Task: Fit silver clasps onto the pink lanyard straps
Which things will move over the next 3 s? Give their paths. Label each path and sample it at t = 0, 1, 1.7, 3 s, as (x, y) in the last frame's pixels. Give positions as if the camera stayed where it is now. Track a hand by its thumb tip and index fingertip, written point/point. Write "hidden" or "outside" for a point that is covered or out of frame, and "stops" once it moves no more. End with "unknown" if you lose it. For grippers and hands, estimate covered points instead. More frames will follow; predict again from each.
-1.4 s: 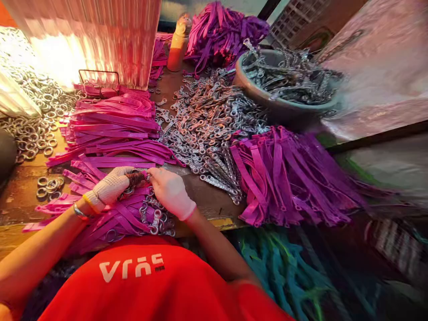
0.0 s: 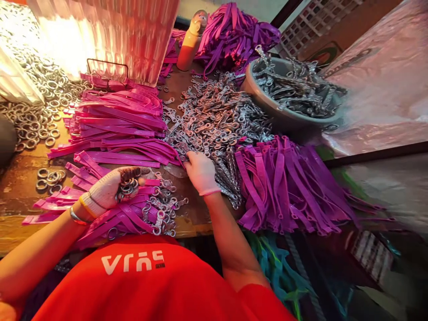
handful of silver clasps: (128, 186) (134, 202) (141, 179) (133, 181)
right hand: (188, 161)/(188, 159) (153, 184)/(149, 186) (157, 179)/(153, 179) (150, 177)/(149, 174)

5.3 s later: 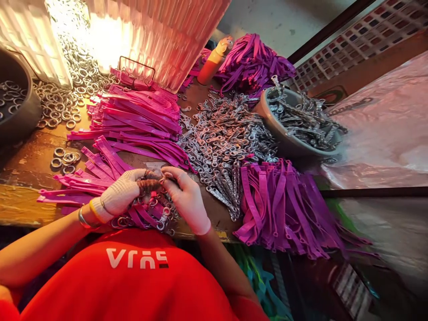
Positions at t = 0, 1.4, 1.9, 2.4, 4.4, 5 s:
handful of silver clasps: (148, 189) hidden (146, 181) (146, 182) (144, 194) (158, 194)
left hand: (161, 184)/(160, 185) (177, 161)/(174, 158) (162, 172)/(154, 180) (159, 183)/(152, 189) unknown
right hand: (164, 182)/(160, 172) (189, 174)/(182, 174) (166, 179)/(160, 171) (160, 177)/(158, 170) (159, 194)/(145, 184) (169, 191)/(169, 199)

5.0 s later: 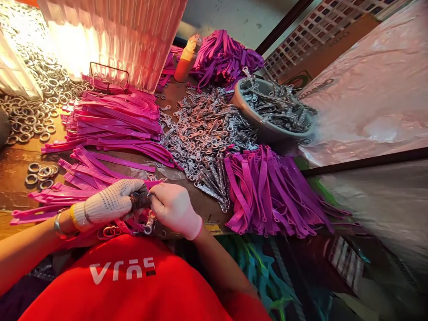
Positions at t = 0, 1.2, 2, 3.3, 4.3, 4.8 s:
handful of silver clasps: (140, 200) hidden (128, 180) hidden (120, 202) (125, 200)
left hand: (145, 202)/(142, 205) (142, 171)/(150, 171) (137, 177)/(134, 182) (98, 173)/(105, 172) (138, 187)/(137, 193) (140, 189)/(135, 202)

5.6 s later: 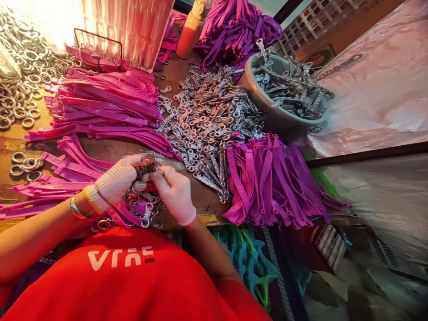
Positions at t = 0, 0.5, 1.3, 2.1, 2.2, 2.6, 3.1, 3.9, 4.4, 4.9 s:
pink lanyard strap: hidden (150, 141) (127, 166) (131, 165) (131, 164) (130, 162) (82, 166) hidden hidden hidden
silver clasp: hidden hidden hidden hidden hidden hidden hidden (174, 158) (131, 209) (103, 223)
left hand: (154, 167)/(151, 172) (143, 176)/(155, 171) (128, 199)/(134, 190) (128, 204)/(128, 205) (129, 196)/(125, 203) (132, 197)/(125, 206) (64, 166)/(82, 147) (103, 234)/(107, 226) (101, 237)/(108, 225) (98, 233)/(103, 225)
right hand: (157, 171)/(152, 174) (177, 152)/(170, 161) (148, 195)/(138, 189) (136, 191)/(132, 181) (136, 193)/(132, 176) (134, 196)/(132, 188) (137, 198)/(152, 183) (179, 162)/(174, 157) (137, 209)/(125, 201) (107, 231)/(96, 222)

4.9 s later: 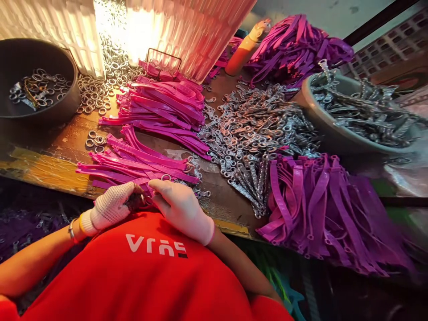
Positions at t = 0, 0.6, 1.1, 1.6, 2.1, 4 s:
silver clasp: (148, 190) (154, 174) (198, 149) hidden hidden hidden
left hand: (142, 197)/(145, 194) (160, 177)/(154, 182) (199, 144)/(198, 149) (204, 134)/(200, 134) (197, 151)/(187, 160) (152, 180)/(166, 180)
right hand: (152, 196)/(146, 186) (160, 179)/(154, 170) (201, 150)/(194, 160) (219, 159)/(213, 151) (199, 159)/(191, 147) (206, 134)/(203, 137)

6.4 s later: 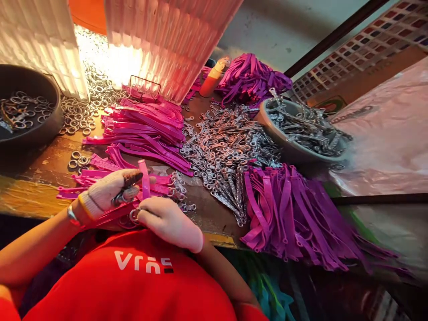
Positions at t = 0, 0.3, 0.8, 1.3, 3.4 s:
pink lanyard strap: (145, 181) (139, 174) (161, 226) (163, 229) (127, 213)
right hand: (139, 212)/(139, 222) (138, 211)/(135, 217) (159, 184)/(157, 182) (164, 190)/(164, 192) (205, 159)/(204, 159)

